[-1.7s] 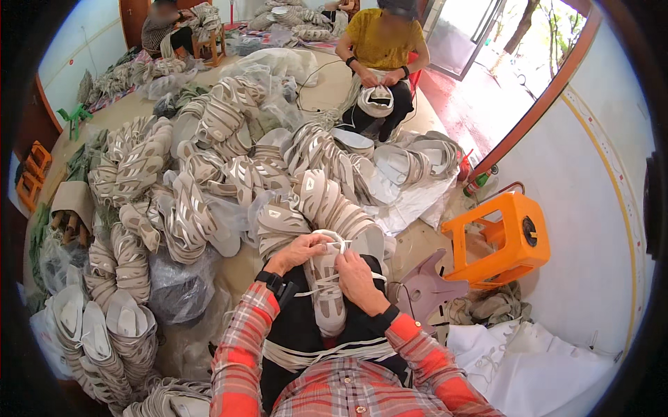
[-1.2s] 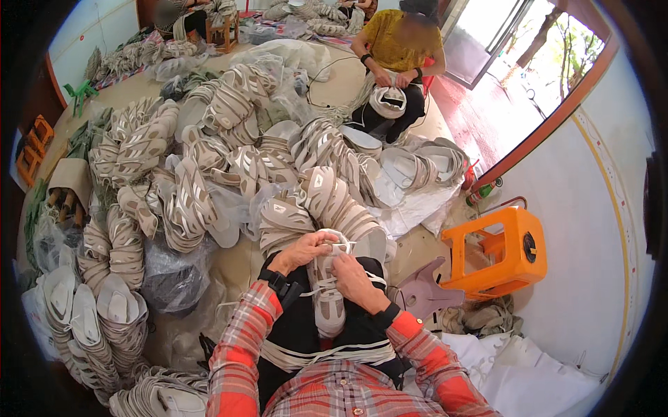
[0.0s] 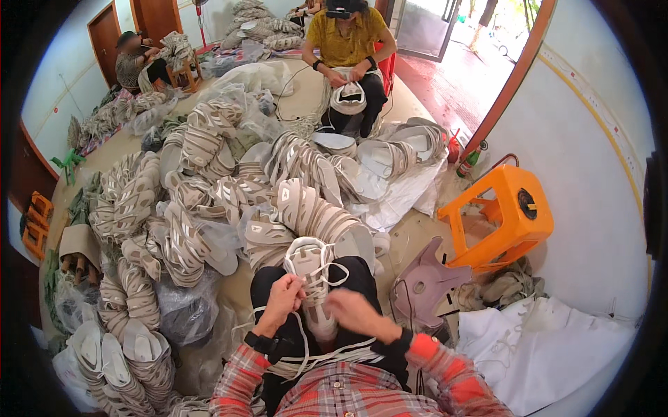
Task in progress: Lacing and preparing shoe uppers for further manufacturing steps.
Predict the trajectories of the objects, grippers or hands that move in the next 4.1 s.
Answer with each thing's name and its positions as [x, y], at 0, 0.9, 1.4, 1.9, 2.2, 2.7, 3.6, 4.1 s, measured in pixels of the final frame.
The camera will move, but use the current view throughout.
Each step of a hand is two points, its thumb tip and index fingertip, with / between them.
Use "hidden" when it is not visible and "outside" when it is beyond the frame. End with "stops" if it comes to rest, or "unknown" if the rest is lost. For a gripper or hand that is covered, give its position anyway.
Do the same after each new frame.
white shoelace: [313, 281] [308, 289] [284, 285] [291, 306] [295, 302] [297, 293] [283, 285] [328, 270]
left hand: [302, 280]/[304, 285] [279, 285]/[276, 278] [190, 303]/[190, 303] [164, 320]/[165, 320] [279, 283]/[279, 281] [291, 283]/[288, 286] [249, 309]/[259, 310] [282, 286]/[281, 272]
right hand: [324, 316]/[325, 313] [322, 282]/[322, 288] [310, 260]/[316, 257] [270, 355]/[269, 351] [286, 374]/[285, 369] [301, 271]/[298, 274] [314, 234]/[319, 235] [477, 196]/[473, 200]

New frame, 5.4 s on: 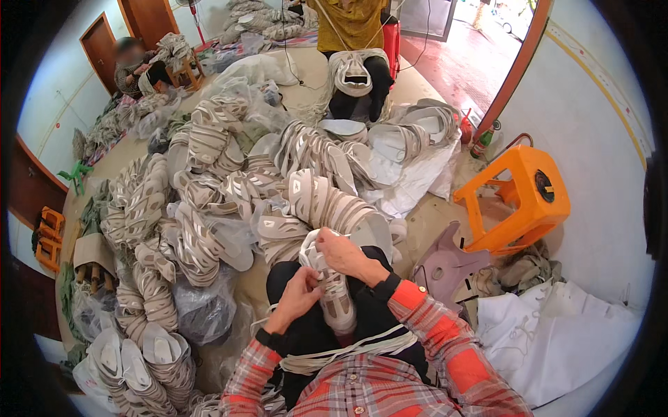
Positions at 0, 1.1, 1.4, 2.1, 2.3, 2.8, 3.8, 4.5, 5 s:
white shoelace: [325, 273] [361, 265] [345, 280] [338, 265] [333, 275] [334, 269] [304, 294] [316, 281] [315, 282]
left hand: [320, 290]/[317, 278] [344, 273]/[350, 264] [341, 286]/[341, 280] [332, 259]/[333, 256] [312, 256]/[312, 250] [313, 267]/[317, 272] [259, 266]/[261, 261] [304, 267]/[300, 265] [301, 265]/[299, 267]
right hand: [321, 244]/[323, 240] [389, 246]/[389, 244] [351, 263]/[352, 260] [345, 260]/[344, 250] [349, 266]/[353, 264] [353, 271]/[359, 274] [299, 340]/[296, 331] [320, 262]/[318, 258] [314, 265]/[314, 262]

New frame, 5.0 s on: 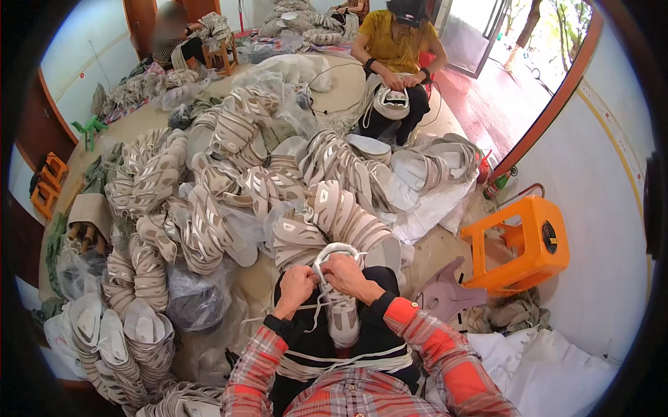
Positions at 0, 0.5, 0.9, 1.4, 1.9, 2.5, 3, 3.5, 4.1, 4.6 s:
beige sneaker upper: [340, 296] [339, 295] [339, 295] [339, 295] [340, 295] [347, 279] [370, 297] [370, 297] [337, 289] [345, 285]
white shoelace: [325, 292] [326, 282] [339, 283] [337, 293] [324, 291] [341, 269] [341, 268] [343, 292] [329, 298] [335, 273]
left hand: [314, 274]/[310, 274] [272, 282]/[275, 278] [306, 282]/[307, 283] [310, 291]/[305, 293] [289, 282]/[284, 284] [149, 308]/[150, 306] [168, 250]/[174, 247] [282, 286]/[284, 285] [321, 304]/[318, 305] [326, 302]/[319, 305]
right hand: [326, 275]/[327, 272] [354, 240]/[353, 245] [403, 230]/[400, 229] [401, 272]/[399, 266] [348, 296]/[352, 294] [318, 297]/[322, 298] [296, 349]/[304, 341] [296, 377]/[287, 369] [338, 310]/[335, 300] [336, 303]/[330, 298]

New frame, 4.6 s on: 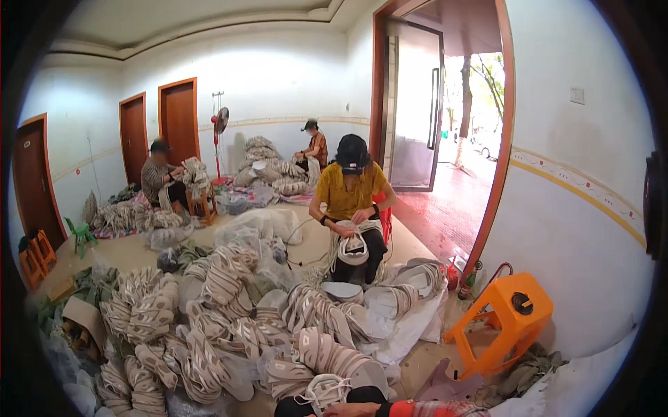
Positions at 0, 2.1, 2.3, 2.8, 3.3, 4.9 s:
beige sneaker upper: [328, 394] [340, 408] [342, 407] [344, 408] [341, 411] [333, 407]
white shoelace: [327, 396] [340, 408] [341, 409] [340, 409] [339, 407] outside
left hand: outside [335, 416]/[328, 407] [335, 415]/[329, 405] [337, 413]/[339, 406] [334, 405]/[334, 406] [250, 407]/[254, 403]
right hand: outside/[326, 416] [362, 405]/[359, 402] [354, 407]/[353, 406] [350, 409]/[349, 405] [349, 410]/[348, 407] outside

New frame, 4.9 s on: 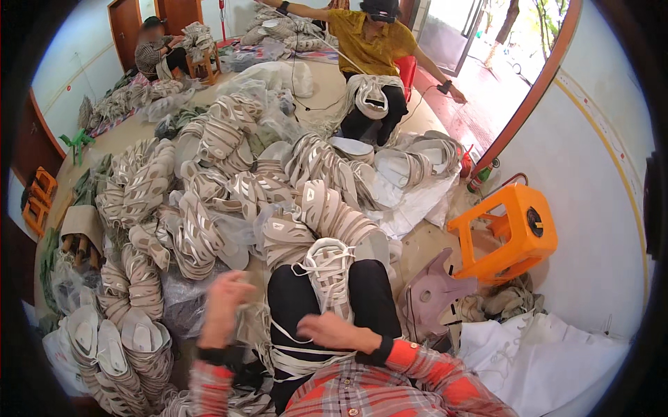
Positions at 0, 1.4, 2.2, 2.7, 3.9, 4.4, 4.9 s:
white shoelace: [318, 302] [320, 291] [360, 275] [391, 275] [326, 279] stops
left hand: [240, 285]/[245, 278] [317, 290]/[311, 288] [317, 304]/[319, 300] [341, 281]/[344, 276] [320, 285]/[317, 280] [317, 280]/[314, 281] [320, 277]/[317, 278]
right hand: [302, 330]/[301, 323] [324, 286]/[325, 279] [498, 224]/[501, 223] [582, 229]/[585, 224] [396, 268]/[392, 271] [379, 282]/[375, 286] [374, 284]/[370, 287]

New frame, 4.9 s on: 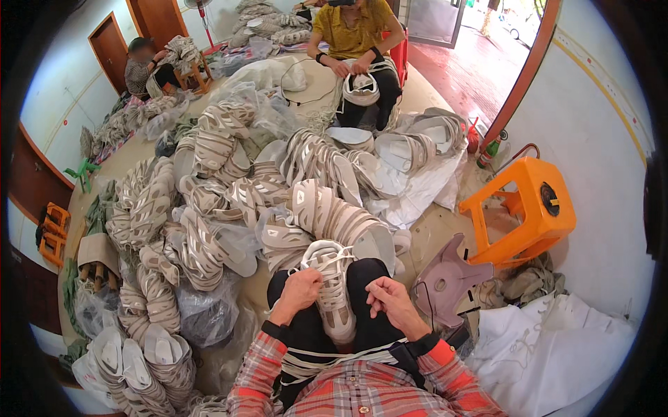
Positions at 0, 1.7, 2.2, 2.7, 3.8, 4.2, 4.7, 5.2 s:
white shoelace: [328, 281] [323, 284] [353, 275] [339, 288] [332, 281] [335, 279] [330, 283] [297, 275]
left hand: [319, 281]/[317, 282] [306, 329]/[305, 331] [318, 280]/[318, 269] [351, 300]/[351, 294] [328, 282]/[333, 270] [330, 273]/[331, 277] [322, 276]/[317, 279] [146, 279]/[145, 274]
right hand: [372, 286]/[369, 289] [357, 266]/[358, 270] [505, 238]/[507, 240] [405, 266]/[404, 260] [345, 278]/[347, 272] [343, 277]/[345, 274] [341, 283]/[347, 279] [343, 290]/[345, 286]

